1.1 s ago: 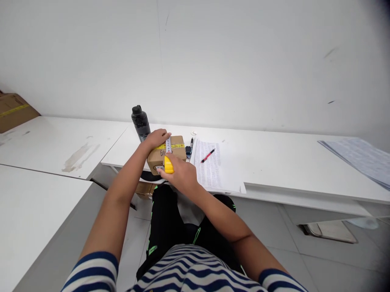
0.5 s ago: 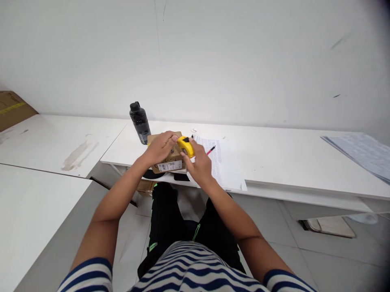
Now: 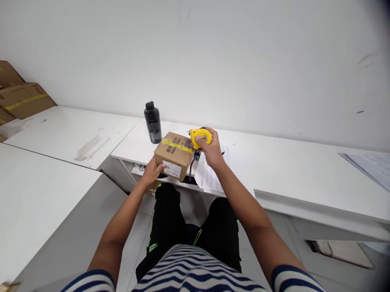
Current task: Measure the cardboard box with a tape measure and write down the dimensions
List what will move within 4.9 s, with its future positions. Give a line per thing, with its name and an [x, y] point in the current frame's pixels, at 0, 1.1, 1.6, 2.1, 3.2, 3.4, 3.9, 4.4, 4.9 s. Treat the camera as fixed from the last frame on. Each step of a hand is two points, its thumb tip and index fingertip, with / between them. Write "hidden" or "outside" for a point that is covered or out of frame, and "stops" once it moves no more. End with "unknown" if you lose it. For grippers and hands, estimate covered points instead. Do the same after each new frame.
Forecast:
yellow tape measure: [200, 137] [195, 144] [209, 150] [211, 151] [209, 150] [208, 149] [205, 145] [179, 133] [216, 186]
left hand: [164, 162]/[160, 151] [169, 147]/[167, 135] [169, 147]/[169, 136] [168, 147]/[169, 137] [168, 147]/[169, 137] [168, 147]/[168, 137] [168, 146]/[169, 136] [171, 148]/[158, 134] [221, 193]/[216, 182]
right hand: [196, 137]/[204, 129] [193, 151]/[195, 137] [205, 158]/[208, 142] [207, 158]/[211, 141] [205, 159]/[210, 143] [203, 157]/[208, 142] [199, 151]/[204, 133] [175, 141]/[178, 121] [234, 164]/[228, 149]

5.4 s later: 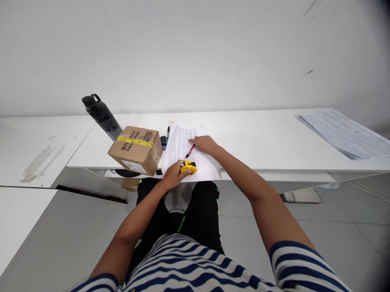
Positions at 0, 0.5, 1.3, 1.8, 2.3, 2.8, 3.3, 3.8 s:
yellow tape measure: [188, 167] [188, 167] [189, 167] [189, 167] [189, 167] [189, 167] [189, 168] [162, 174]
red pen: [191, 150] [211, 148] [210, 148] [210, 148] [211, 147] [211, 147] [211, 148] [162, 156]
left hand: [191, 170]/[187, 165] [191, 170]/[186, 166] [192, 170]/[187, 167] [191, 170]/[187, 167] [191, 170]/[187, 167] [192, 170]/[188, 165] [192, 170]/[187, 167] [161, 185]/[165, 162]
right hand: [198, 144]/[190, 141] [199, 141]/[198, 144] [197, 148]/[201, 155] [197, 148]/[202, 154] [199, 148]/[203, 154] [199, 147]/[205, 154] [199, 146]/[202, 153] [181, 167]/[175, 147]

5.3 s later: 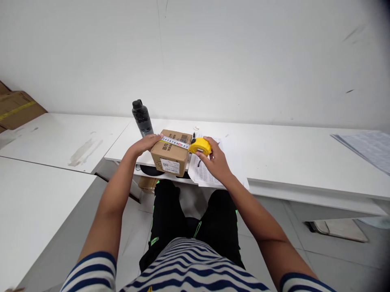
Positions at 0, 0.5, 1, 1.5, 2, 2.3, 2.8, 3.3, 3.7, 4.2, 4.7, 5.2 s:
small cardboard box with yellow tape: [171, 153] [171, 153] [171, 153] [173, 150] [157, 149] [155, 158] [159, 161] [159, 160] [161, 161] [168, 164] [168, 159] [170, 157]
yellow tape measure: [200, 147] [189, 166] [162, 162] [184, 150] [196, 148] [147, 135] [141, 140] [146, 139] [150, 139] [158, 140] [184, 149] [197, 160]
left hand: [165, 136]/[163, 142] [172, 120]/[166, 127] [181, 129]/[176, 134] [181, 132]/[180, 137] [150, 157]/[147, 140] [136, 157]/[134, 147] [142, 151]/[138, 143] [144, 151]/[142, 142] [146, 152]/[144, 143] [151, 152]/[152, 141] stops
right hand: [197, 153]/[202, 137] [181, 171]/[191, 153] [150, 168]/[156, 152] [181, 160]/[191, 144] [189, 150]/[201, 139] [148, 140]/[143, 126] [142, 144]/[135, 133] [147, 144]/[140, 132] [151, 144]/[144, 131] [158, 145]/[153, 131] [180, 154]/[176, 141] [195, 165]/[193, 151]

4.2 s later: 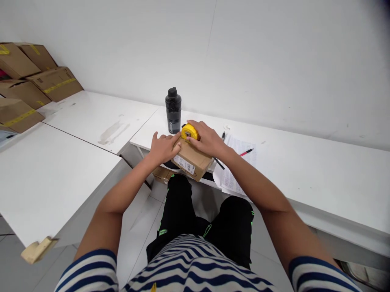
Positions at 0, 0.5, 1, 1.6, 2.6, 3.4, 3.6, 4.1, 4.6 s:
small cardboard box with yellow tape: [193, 159] [194, 154] [195, 152] [195, 152] [191, 155] [186, 144] [179, 142] [178, 134] [178, 134]
yellow tape measure: [190, 132] [218, 147] [230, 163] [227, 160] [206, 142] [228, 147] [247, 157] [251, 183] [243, 184]
left hand: [179, 143]/[180, 132] [179, 142]/[180, 132] [180, 140]/[179, 130] [179, 141]/[180, 131] [180, 141]/[181, 132] [169, 146]/[166, 138] [165, 144]/[161, 137] [223, 180]/[216, 158] [249, 188]/[238, 176]
right hand: [189, 138]/[186, 122] [214, 152]/[212, 138] [229, 168]/[230, 153] [226, 166]/[227, 150] [204, 148]/[206, 129] [221, 155]/[238, 134] [240, 164]/[261, 146] [247, 193]/[262, 171] [259, 152]/[254, 143]

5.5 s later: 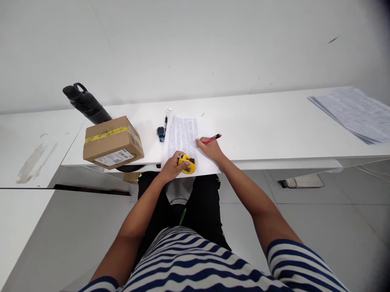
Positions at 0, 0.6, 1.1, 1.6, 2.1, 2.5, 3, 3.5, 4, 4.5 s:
yellow tape measure: [187, 164] [187, 163] [187, 164] [187, 163] [187, 164] [186, 163] [150, 160] [124, 169] [133, 126] [136, 126]
red pen: [211, 140] [210, 140] [211, 139] [213, 139] [212, 138] [215, 138] [175, 151] stops
left hand: [190, 161]/[185, 158] [190, 161]/[185, 158] [190, 161]/[185, 158] [190, 161]/[185, 158] [190, 161]/[185, 158] [189, 159]/[184, 157] [136, 172]/[143, 153] [99, 177]/[101, 176] [89, 147]/[88, 152] [90, 145]/[92, 152]
right hand: [195, 140]/[204, 148] [196, 141]/[204, 148] [197, 141]/[206, 148] [198, 141]/[205, 148] [199, 141]/[207, 148] [199, 137]/[202, 143] [164, 173]/[158, 141] [132, 171]/[125, 160] [137, 134]/[135, 121] [139, 133]/[139, 123]

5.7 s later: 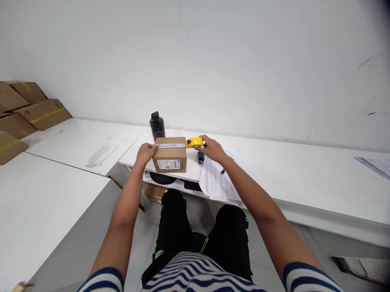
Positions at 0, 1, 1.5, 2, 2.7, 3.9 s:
small cardboard box with yellow tape: [170, 155] [170, 155] [164, 151] [164, 158] [168, 163] [168, 156]
yellow tape measure: [195, 142] [165, 162] [187, 151] [175, 139] [154, 142] [192, 143]
left hand: [159, 146]/[154, 152] [176, 133]/[174, 138] [163, 127]/[163, 135] [145, 143]/[155, 149] [156, 153]/[152, 147] [154, 152]/[153, 146]
right hand: [197, 148]/[197, 141] [157, 167]/[168, 153] [182, 155]/[190, 142] [173, 145]/[175, 133] [152, 149]/[151, 136] [191, 150]/[188, 139]

